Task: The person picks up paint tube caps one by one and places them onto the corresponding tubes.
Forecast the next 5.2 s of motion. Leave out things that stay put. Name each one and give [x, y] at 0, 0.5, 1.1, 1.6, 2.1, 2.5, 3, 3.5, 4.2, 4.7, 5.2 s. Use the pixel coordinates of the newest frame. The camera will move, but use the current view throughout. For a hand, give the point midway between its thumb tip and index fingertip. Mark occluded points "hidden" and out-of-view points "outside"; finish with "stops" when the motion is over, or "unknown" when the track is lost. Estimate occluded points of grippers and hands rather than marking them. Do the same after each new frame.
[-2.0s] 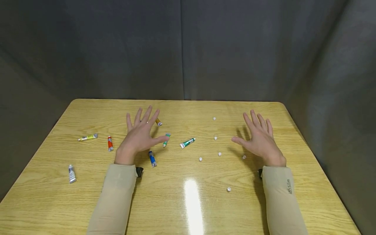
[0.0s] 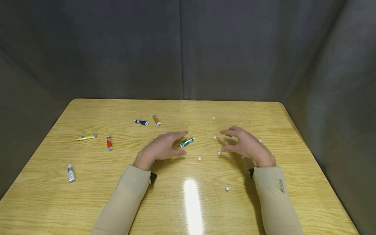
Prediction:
dark green paint tube: [187, 142] [187, 142] [189, 148] [190, 151] [191, 151] [192, 152] [189, 144] [190, 140] [191, 137] [191, 131] [192, 129]
small white cap: [219, 153] [219, 153] [219, 153] [219, 153] [219, 154] [219, 153] [218, 151] [218, 147] [219, 144] [219, 136] [218, 132]
left hand: [188, 141] [189, 143] [190, 148] [190, 154] [188, 152] [187, 151] [185, 144] [185, 140] [186, 137] [186, 132] [187, 130]
right hand: [220, 140] [218, 145] [217, 150] [216, 153] [217, 154] [217, 154] [216, 152] [216, 148] [217, 144] [216, 137] [217, 132]

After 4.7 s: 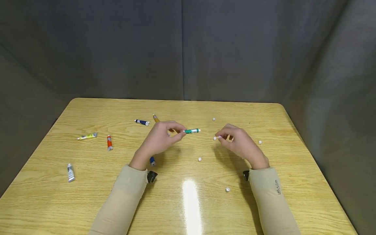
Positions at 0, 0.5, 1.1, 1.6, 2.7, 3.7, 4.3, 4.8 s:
dark green paint tube: [192, 131] [192, 129] [195, 130] [198, 133] stops
small white cap: [219, 136] [218, 132] [214, 131] [209, 133] stops
right hand: [216, 137] [217, 133] [213, 132] [208, 134] stops

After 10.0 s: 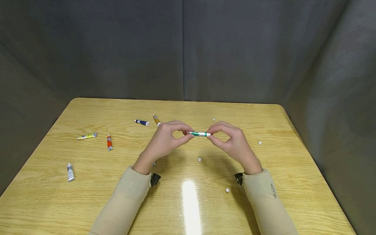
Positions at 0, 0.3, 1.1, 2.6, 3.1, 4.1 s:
dark green paint tube: [199, 134] [198, 135] [198, 136] [189, 132] [188, 126] [185, 119]
small white cap: [209, 134] [208, 136] [208, 136] [198, 130] [197, 126] [191, 118]
left hand: [194, 134] [195, 135] [194, 136] [187, 132] [187, 128] [183, 120]
right hand: [207, 135] [208, 137] [207, 137] [204, 138] [203, 141] [199, 151]

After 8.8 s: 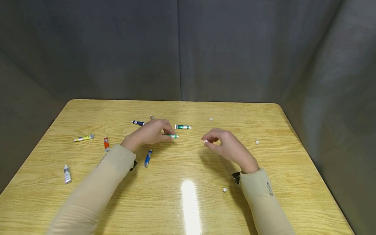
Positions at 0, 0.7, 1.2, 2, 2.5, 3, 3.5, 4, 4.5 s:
light green paint tube: hidden [178, 136] [183, 137] [186, 138] [186, 138] [189, 140] stops
small white cap: hidden [206, 137] [206, 136] [204, 138] [201, 139] stops

